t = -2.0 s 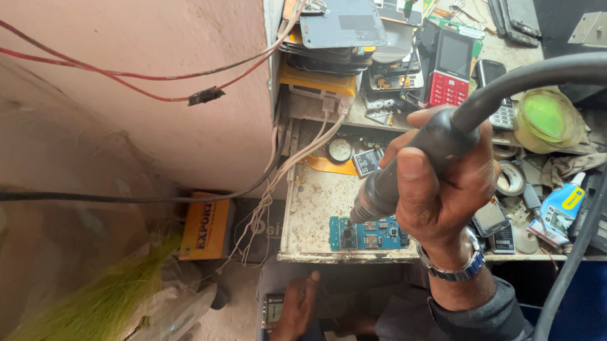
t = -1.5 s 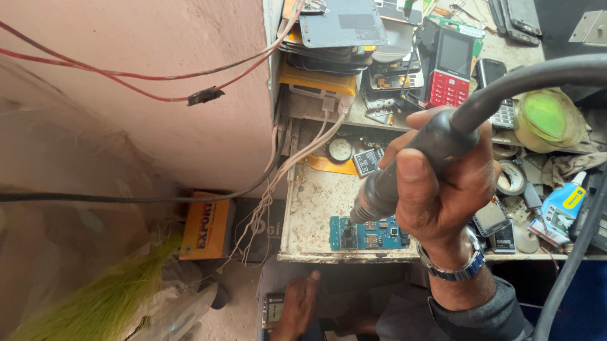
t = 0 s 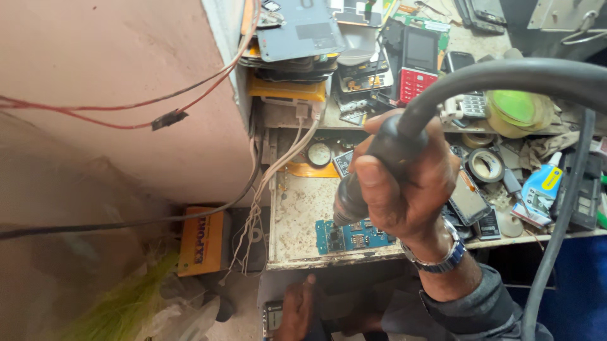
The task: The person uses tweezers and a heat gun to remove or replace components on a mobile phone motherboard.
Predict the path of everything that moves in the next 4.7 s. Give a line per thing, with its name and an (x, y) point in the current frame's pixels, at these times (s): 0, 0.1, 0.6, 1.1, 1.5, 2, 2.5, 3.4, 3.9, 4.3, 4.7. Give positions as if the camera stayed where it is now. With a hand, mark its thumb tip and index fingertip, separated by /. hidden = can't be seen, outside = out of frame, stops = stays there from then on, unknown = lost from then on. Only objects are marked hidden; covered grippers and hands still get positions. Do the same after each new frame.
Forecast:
black heat gun with hose: (374, 169) (373, 165) (372, 173) (373, 174) (372, 175) (386, 162) (374, 171) (378, 170) stops
metal tweezers: hidden hidden hidden hidden hidden hidden hidden (274, 299) (279, 246) (287, 239) (290, 238)
left hand: (312, 290)/(312, 281) (310, 286)/(310, 282) (308, 288)/(309, 282) (308, 279)/(314, 295) (308, 280)/(316, 297) (308, 290)/(309, 284) (307, 282)/(313, 297) (246, 304)/(265, 291) (287, 250)/(285, 236) (292, 244)/(288, 237) (299, 245)/(292, 232)
right hand: (363, 158)/(377, 131) (360, 162)/(373, 137) (354, 160)/(371, 127) (355, 164)/(372, 130) (354, 164)/(372, 131) (382, 153)/(391, 127) (363, 163)/(373, 140) (372, 159)/(382, 132) (387, 152)/(393, 119) (384, 151)/(389, 120) (380, 149)/(388, 125)

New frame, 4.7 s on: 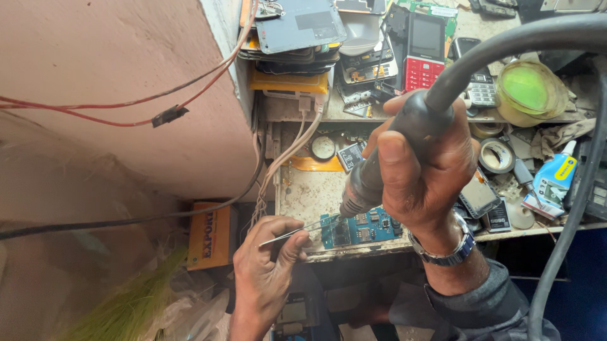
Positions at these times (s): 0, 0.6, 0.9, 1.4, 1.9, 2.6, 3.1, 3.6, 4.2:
black heat gun with hose: (387, 154) (387, 154) (388, 154) (391, 154) (394, 153) stops
right hand: (390, 135)/(398, 111) (389, 135)/(398, 109) (393, 134)/(398, 109) (396, 135)/(401, 110) (401, 133)/(404, 104) (411, 132)/(410, 106) (405, 130)/(406, 108) (402, 134)/(405, 105) (400, 133)/(406, 110)

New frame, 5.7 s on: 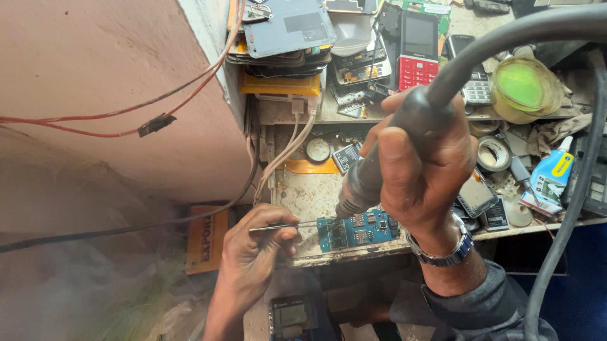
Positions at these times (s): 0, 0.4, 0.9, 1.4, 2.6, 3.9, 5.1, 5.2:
black heat gun with hose: (386, 152) (468, 139) (504, 118) (513, 105) (505, 105) (474, 144) (397, 157) (397, 157)
metal tweezers: (289, 225) (289, 225) (289, 227) (289, 226) (288, 226) (278, 244) (294, 238) (294, 238)
left hand: (295, 231)/(297, 223) (295, 232)/(295, 223) (294, 232)/(296, 225) (294, 233)/(294, 225) (294, 233)/(294, 225) (283, 243)/(279, 234) (299, 240)/(288, 234) (298, 239)/(289, 234)
right hand: (397, 132)/(398, 109) (568, 133)/(533, 102) (601, 113)/(555, 88) (598, 110)/(553, 86) (595, 112)/(550, 88) (575, 105)/(530, 87) (402, 122)/(406, 112) (397, 122)/(403, 112)

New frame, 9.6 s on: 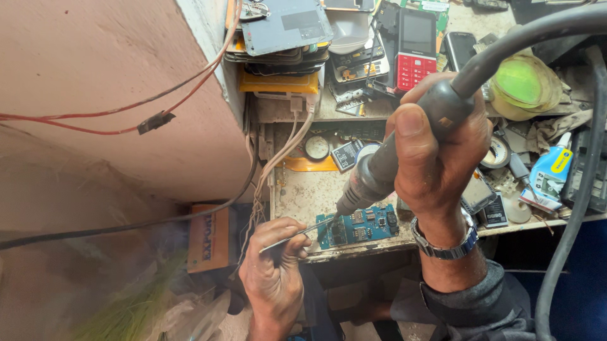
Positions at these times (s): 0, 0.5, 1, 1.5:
black heat gun with hose: (401, 150) (401, 150) (477, 149) outside
metal tweezers: (298, 234) (297, 234) (291, 234) (275, 266)
left hand: (305, 235)/(292, 227) (302, 235)/(291, 227) (293, 237)/(282, 229) (276, 273)/(260, 264)
right hand: (408, 112)/(408, 109) (408, 112)/(406, 112) (516, 86)/(508, 96) outside

